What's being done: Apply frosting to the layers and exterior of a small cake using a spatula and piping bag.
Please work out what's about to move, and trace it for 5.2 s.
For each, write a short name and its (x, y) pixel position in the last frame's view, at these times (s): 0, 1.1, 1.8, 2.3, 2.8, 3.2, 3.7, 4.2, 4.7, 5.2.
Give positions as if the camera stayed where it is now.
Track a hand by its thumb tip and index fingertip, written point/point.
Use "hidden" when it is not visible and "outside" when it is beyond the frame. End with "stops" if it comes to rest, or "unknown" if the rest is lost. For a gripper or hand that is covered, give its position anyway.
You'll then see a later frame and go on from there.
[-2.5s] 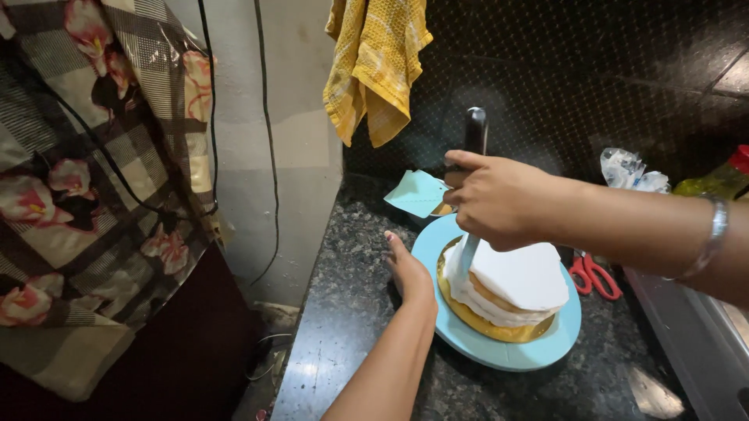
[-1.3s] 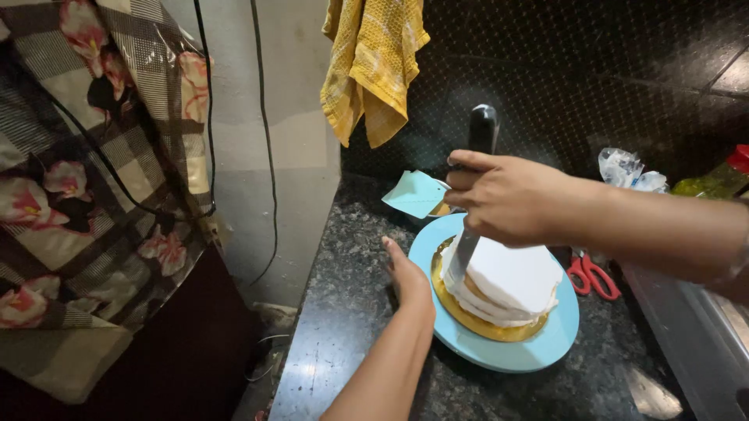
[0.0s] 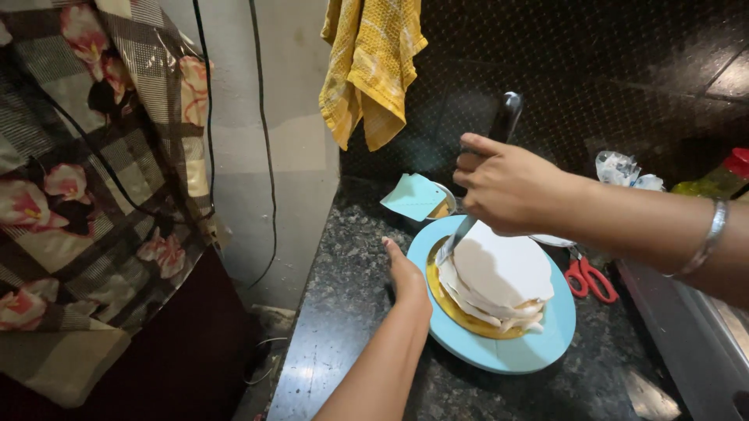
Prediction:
black-handled icing spatula: (482, 181) (460, 207) (453, 216) (462, 209) (460, 210) (462, 218) (454, 221) (452, 214) (455, 216) (462, 218)
light blue cake turntable: (491, 296) (490, 299) (491, 298) (490, 298) (489, 298) (483, 296) (481, 294) (479, 294) stops
left hand: (386, 240)/(415, 243) (383, 242)/(403, 255) (381, 244)/(398, 259) (381, 248)/(407, 259) (386, 252)/(412, 259) (379, 248)/(403, 257) (369, 239)/(390, 255) (370, 243)/(386, 254) (377, 243)/(389, 271) (368, 245)/(376, 266)
right hand: (490, 210)/(494, 207) (468, 236)/(484, 228) (467, 244)/(473, 232) (473, 236)/(481, 227) (468, 236)/(473, 226) (461, 245)/(479, 237) (468, 245)/(480, 234) (466, 238)/(469, 228) (464, 243)/(475, 232) (468, 250)/(487, 239)

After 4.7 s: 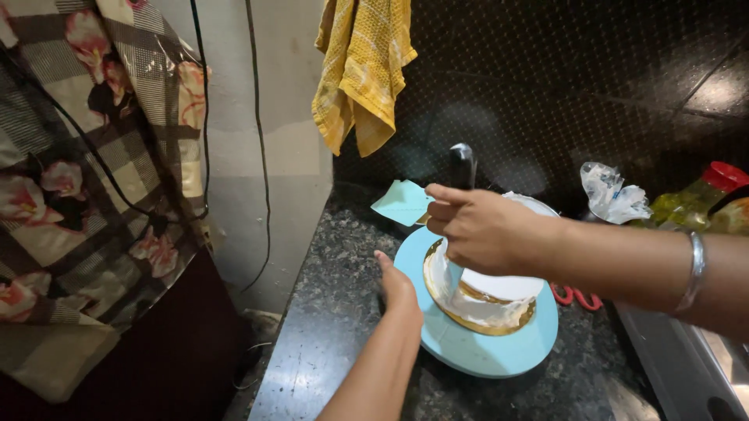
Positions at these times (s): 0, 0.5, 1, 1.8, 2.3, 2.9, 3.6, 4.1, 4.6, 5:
black-handled icing spatula: (458, 225) (465, 226) (463, 233) (457, 227) (453, 236) (450, 250) (442, 230) stops
light blue cake turntable: (476, 303) (474, 303) (472, 302) (471, 301) (470, 297) (469, 298) (466, 297) (465, 295) (463, 293) (460, 293)
white frosted cake on gold board: (483, 285) (484, 289) (481, 290) (481, 294) (476, 292) (472, 291) (468, 290) (464, 287) (459, 283) (455, 280)
left hand: (378, 250)/(389, 278) (369, 251)/(376, 273) (364, 245)/(372, 263) (375, 247)/(381, 268) (365, 246)/(391, 256) (361, 250)/(397, 256) (366, 243)/(389, 257) (365, 239)/(390, 252) stops
right hand: (467, 251)/(477, 241) (470, 258)/(489, 248) (475, 261)/(490, 250) (464, 255)/(478, 243) (461, 266)/(477, 257) (472, 280)/(476, 261) (456, 255)/(466, 241) (460, 259)/(471, 245) (465, 267)/(476, 253) (452, 257)/(462, 245)

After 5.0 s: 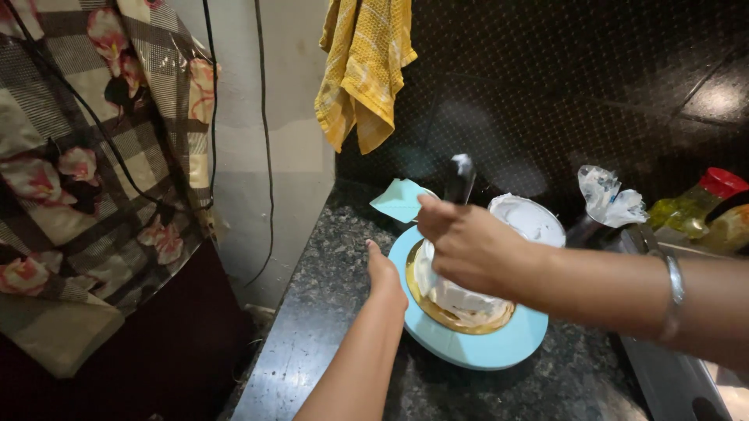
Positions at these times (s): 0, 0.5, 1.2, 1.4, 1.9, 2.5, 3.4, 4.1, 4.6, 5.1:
black-handled icing spatula: (451, 232) (445, 233) (434, 209) (437, 208) (443, 212) (442, 213) (450, 231) (548, 221) (553, 264) (531, 261)
light blue cake turntable: (467, 296) (469, 291) (455, 285) (454, 285) (451, 281) (451, 279) (448, 275) (442, 280) stops
white frosted cake on gold board: (462, 283) (463, 275) (455, 265) (454, 265) (453, 264) (456, 263) (455, 265) (449, 265) (446, 262) (445, 257)
left hand: (370, 241)/(398, 249) (368, 237)/(390, 246) (360, 233)/(374, 248) (361, 232)/(382, 241) (357, 230)/(364, 246) (346, 221)/(358, 239) (342, 219)/(362, 239) (351, 213)/(358, 227) (358, 219)/(370, 237) (363, 223)/(379, 236)
right hand: (460, 257)/(471, 246) (464, 259)/(479, 245) (459, 232)/(464, 220) (447, 236)/(453, 218) (458, 244)/(466, 232) (453, 244)/(463, 234) (476, 255)/(484, 240) (570, 232)/(550, 218) (544, 275)/(526, 261) (521, 267)/(508, 257)

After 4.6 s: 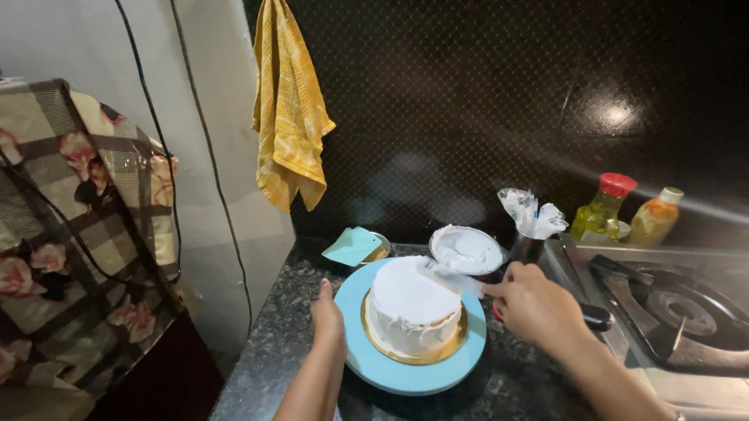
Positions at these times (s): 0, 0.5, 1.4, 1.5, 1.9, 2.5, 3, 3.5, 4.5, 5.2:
black-handled icing spatula: (506, 292) (488, 292) (469, 305) (459, 309) (472, 297) (459, 306) (483, 249) (528, 210) (526, 246) (519, 261)
white frosted cake on gold board: (414, 308) (411, 302) (407, 294) (407, 293) (407, 301) (402, 302) (415, 311) stops
left hand: (325, 281)/(343, 295) (331, 284)/(351, 293) (336, 295)/(325, 317) (340, 299)/(330, 324) (341, 289)/(318, 302) (346, 285)/(329, 297) (349, 241)/(365, 248) (389, 197)/(395, 211) (428, 207)/(430, 229) (433, 215)/(433, 237)
right hand: (499, 305)/(483, 293) (479, 300)/(467, 292) (457, 311)/(445, 298) (451, 308)/(438, 297) (474, 288)/(460, 287) (462, 319)/(446, 299) (487, 255)/(469, 238) (526, 210)/(515, 204) (521, 249)/(527, 260) (506, 266)/(517, 274)

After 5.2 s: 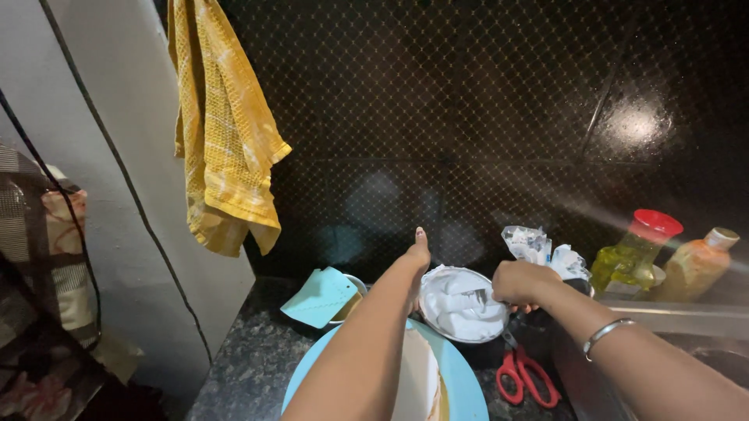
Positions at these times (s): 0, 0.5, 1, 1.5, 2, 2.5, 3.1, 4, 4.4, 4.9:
black-handled icing spatula: (515, 292) (513, 303) (473, 257) (386, 298) (355, 323) (348, 320) (337, 335) (330, 323) (340, 314) (337, 337)
light blue cake turntable: (386, 401) (386, 401) (386, 401) (386, 401) (387, 402) (392, 396) (392, 389) (386, 388) (391, 383) (393, 382)
white frosted cake on gold board: (407, 381) (407, 381) (407, 381) (407, 381) (389, 377) (394, 374) (391, 369) (390, 368) (398, 363) (398, 365)
left hand: (421, 230)/(421, 252) (386, 217)/(392, 241) (275, 270)/(296, 290) (251, 318)/(279, 331) (276, 322)/(296, 349) (303, 312)/(331, 325) (290, 310)/(316, 323) (280, 308)/(302, 329) (286, 306)/(303, 327) (280, 308)/(307, 326)
right hand: (501, 297)/(513, 308) (510, 294)/(505, 309) (496, 249)/(472, 254) (411, 301)/(384, 325) (373, 346)/(382, 331) (370, 344)/(375, 320) (365, 361)/(378, 340) (347, 358)/(362, 333) (358, 348)/(374, 328) (349, 374)/(358, 344)

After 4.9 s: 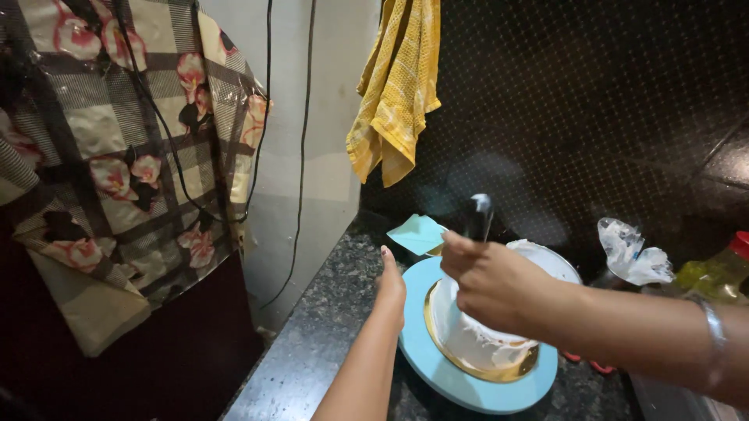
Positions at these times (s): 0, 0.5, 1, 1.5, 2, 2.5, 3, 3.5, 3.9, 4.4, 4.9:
black-handled icing spatula: (470, 269) (476, 293) (604, 233) (686, 256) (654, 281) (638, 286) (616, 289) (634, 242) (537, 224) (477, 249) (471, 260)
light blue cake turntable: (477, 334) (474, 336) (471, 342) (488, 338) (488, 338) (488, 338) (488, 338) (488, 338) (488, 338) (493, 343) (500, 354)
white frosted cake on gold board: (485, 323) (479, 325) (476, 325) (503, 330) (503, 330) (503, 330) (503, 330) (503, 330) (503, 330) (501, 333) (507, 343)
left hand: (386, 248)/(394, 274) (375, 244)/(379, 269) (381, 240)/(391, 269) (470, 198)/(464, 224) (528, 203)/(503, 236) (535, 220)/(516, 249) (515, 199)/(504, 222) (411, 203)/(408, 232) (401, 241)/(414, 256) (409, 265)/(441, 286) (419, 272)/(449, 294)
right hand: (476, 299)/(486, 280) (493, 318)/(489, 303) (612, 234)/(593, 223) (671, 256)/(669, 261) (663, 285)/(662, 287) (638, 291)/(640, 297) (619, 282)/(618, 298) (645, 242)/(621, 241) (562, 228)/(528, 247) (492, 273)/(502, 258) (495, 276)/(507, 262)

